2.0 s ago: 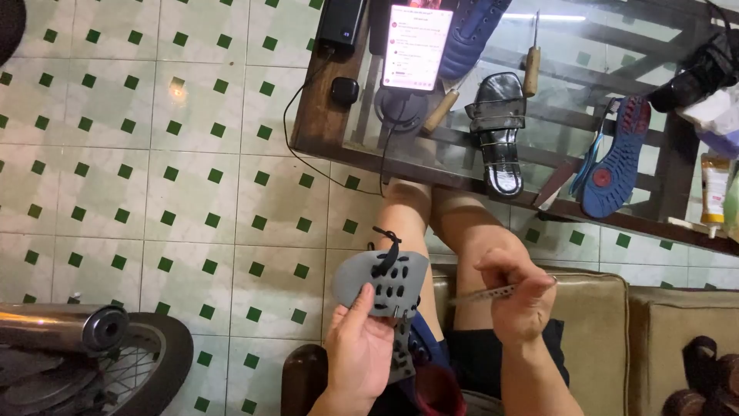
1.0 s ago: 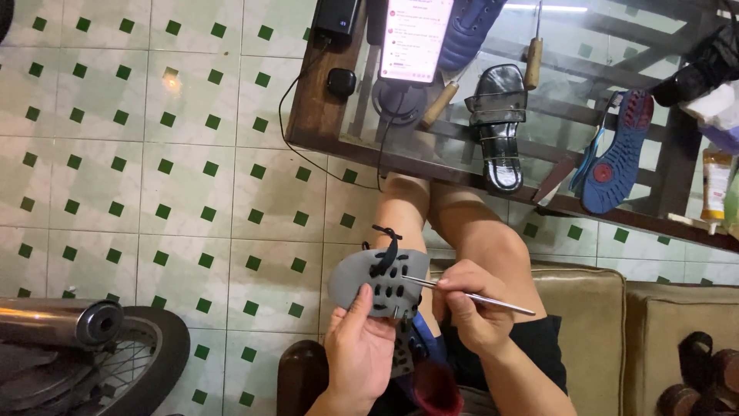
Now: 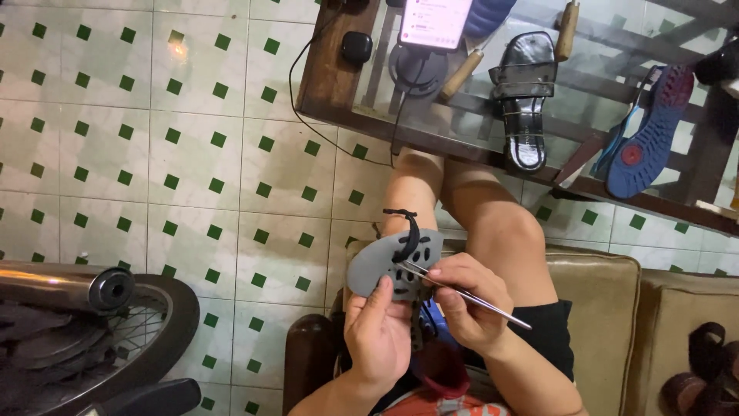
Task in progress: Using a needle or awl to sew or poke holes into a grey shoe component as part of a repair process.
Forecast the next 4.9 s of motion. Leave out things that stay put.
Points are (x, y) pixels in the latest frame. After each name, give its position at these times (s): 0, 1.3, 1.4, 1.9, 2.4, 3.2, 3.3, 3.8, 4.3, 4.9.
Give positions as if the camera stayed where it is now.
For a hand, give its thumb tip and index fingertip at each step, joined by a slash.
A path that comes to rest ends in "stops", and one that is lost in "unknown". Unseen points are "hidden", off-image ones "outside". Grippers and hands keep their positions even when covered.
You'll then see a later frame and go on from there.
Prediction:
long metal tweezers: (464, 295) (457, 313) (459, 314) (466, 310) (468, 314) (471, 314) (471, 313) (468, 312) (470, 312) (490, 309)
left hand: (384, 281)/(389, 258) (386, 287)/(392, 262) (389, 290)/(396, 276) (388, 288)/(397, 265) (392, 292)/(398, 268) (388, 291)/(395, 260) stops
right hand: (445, 292)/(431, 275) (435, 303)/(424, 292) (436, 304)/(424, 292) (451, 305)/(436, 290) (450, 306)/(435, 294) (457, 306)/(442, 296) (456, 303)/(442, 295) (446, 303)/(435, 292) (455, 302)/(442, 294) (479, 301)/(450, 300)

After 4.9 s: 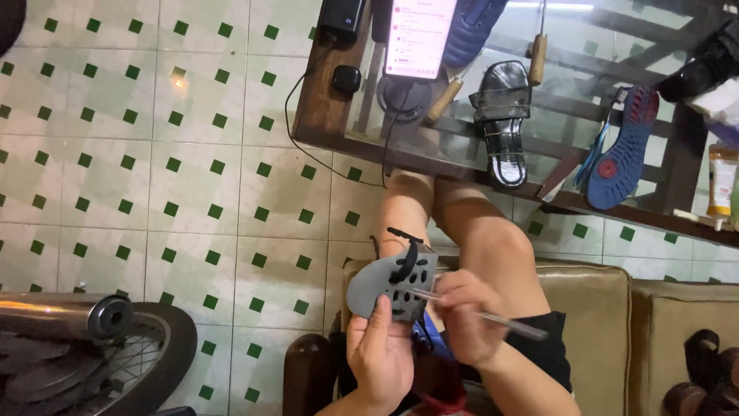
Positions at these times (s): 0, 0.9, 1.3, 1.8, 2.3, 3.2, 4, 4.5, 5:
long metal tweezers: (476, 313) outside outside (489, 127) (507, 292) (481, 347) (465, 338) stops
left hand: (379, 300)/(386, 272) (371, 286)/(363, 264) (370, 289)/(372, 277) (371, 290)/(374, 269) (383, 291)/(388, 275) (426, 309)/(410, 276) (427, 305)/(420, 281) (431, 310)/(419, 277) (428, 314)/(414, 275)
right hand: (465, 305)/(439, 308) outside outside (490, 121)/(477, 147) (479, 265)/(467, 287) (452, 307)/(448, 324) (445, 309)/(428, 296) (445, 311)/(425, 296) (442, 312)/(422, 298)

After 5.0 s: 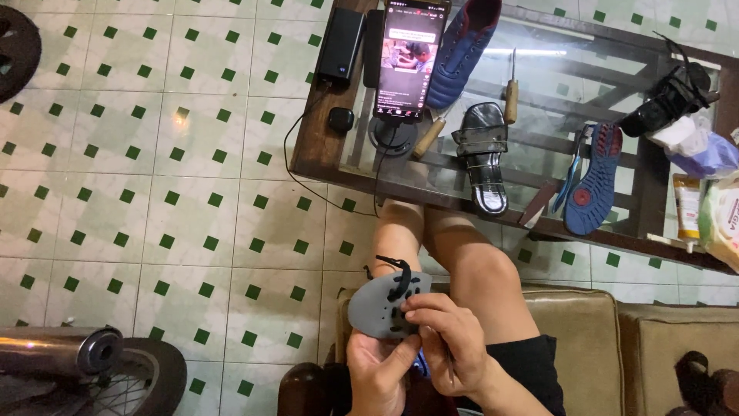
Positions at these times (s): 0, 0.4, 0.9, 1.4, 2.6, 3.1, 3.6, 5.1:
grey perforated shoe piece with black lace: (388, 305) (391, 308) (400, 323) (400, 317) (400, 316) (397, 318) stops
left hand: (418, 335)/(404, 298) (408, 331)/(394, 327) (399, 348)/(364, 325) (414, 345)/(410, 362) (403, 346)/(394, 357) (405, 348)/(386, 353) (403, 349)/(387, 355) (403, 347)/(398, 362)
right hand: (429, 330)/(410, 317) (442, 312)/(426, 299) (426, 304)/(422, 309) (416, 321)/(411, 306) (413, 324)/(404, 308) (411, 326)/(401, 311) (409, 325)/(398, 313) (404, 322)/(390, 309)

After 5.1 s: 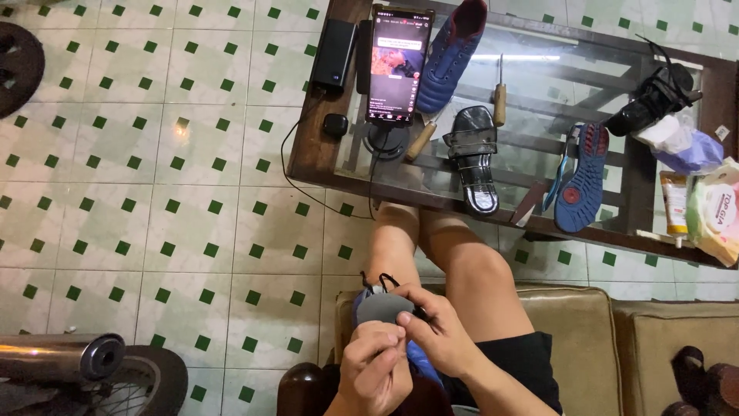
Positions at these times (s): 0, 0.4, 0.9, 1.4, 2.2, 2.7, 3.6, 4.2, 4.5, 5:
grey perforated shoe piece with black lace: (386, 311) (384, 310) (385, 307) (385, 307) (383, 307) (355, 297) (366, 292) (370, 297) stops
long metal tweezers: hidden hidden hidden hidden (487, 299) (492, 305) (483, 313) (421, 320) stops
left hand: (397, 339)/(391, 350) (391, 337)/(394, 345) (395, 331)/(380, 330) (393, 332)/(378, 333) (389, 313)/(378, 339) (335, 303)/(347, 284) (346, 301)/(362, 280) (348, 308)/(359, 294) (345, 313)/(354, 294) (350, 315)/(354, 289)
right hand: (398, 315)/(385, 304) (399, 314)/(384, 303) (400, 312)/(394, 299) (400, 312)/(388, 301) (461, 286)/(447, 297) (470, 295)/(459, 311) (504, 292)/(461, 285) (418, 325)/(405, 314) stops

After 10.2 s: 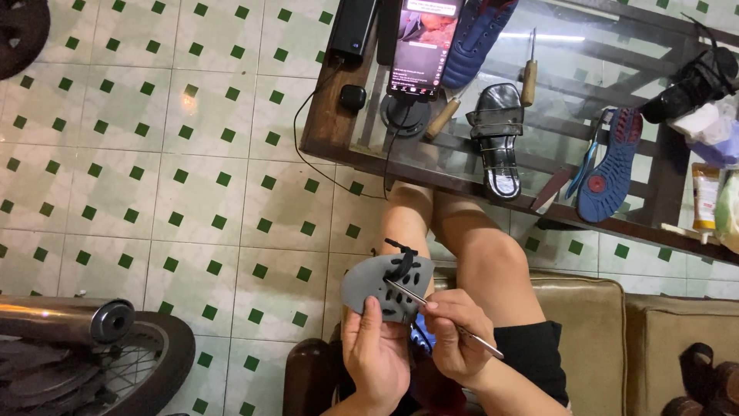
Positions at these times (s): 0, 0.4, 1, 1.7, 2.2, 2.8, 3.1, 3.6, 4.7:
long metal tweezers: (445, 319) (445, 319) (443, 318) (445, 319) (448, 328) (449, 325) (444, 329) (463, 303) (468, 317)
left hand: (369, 303)/(369, 272) (370, 302)/(376, 274) (369, 302)/(372, 272) (369, 302)/(372, 272) (373, 306)/(378, 275) (370, 304)/(373, 273) (374, 309)/(379, 281) (387, 298)/(384, 297) (381, 300)/(389, 283)
right hand: (445, 319)/(429, 305) (443, 320)/(427, 306) (443, 318)/(427, 305) (446, 321)/(431, 307) (446, 326)/(431, 313) (450, 324)/(436, 310) (439, 327)/(428, 315) (460, 300)/(444, 298) (467, 319)/(448, 306)

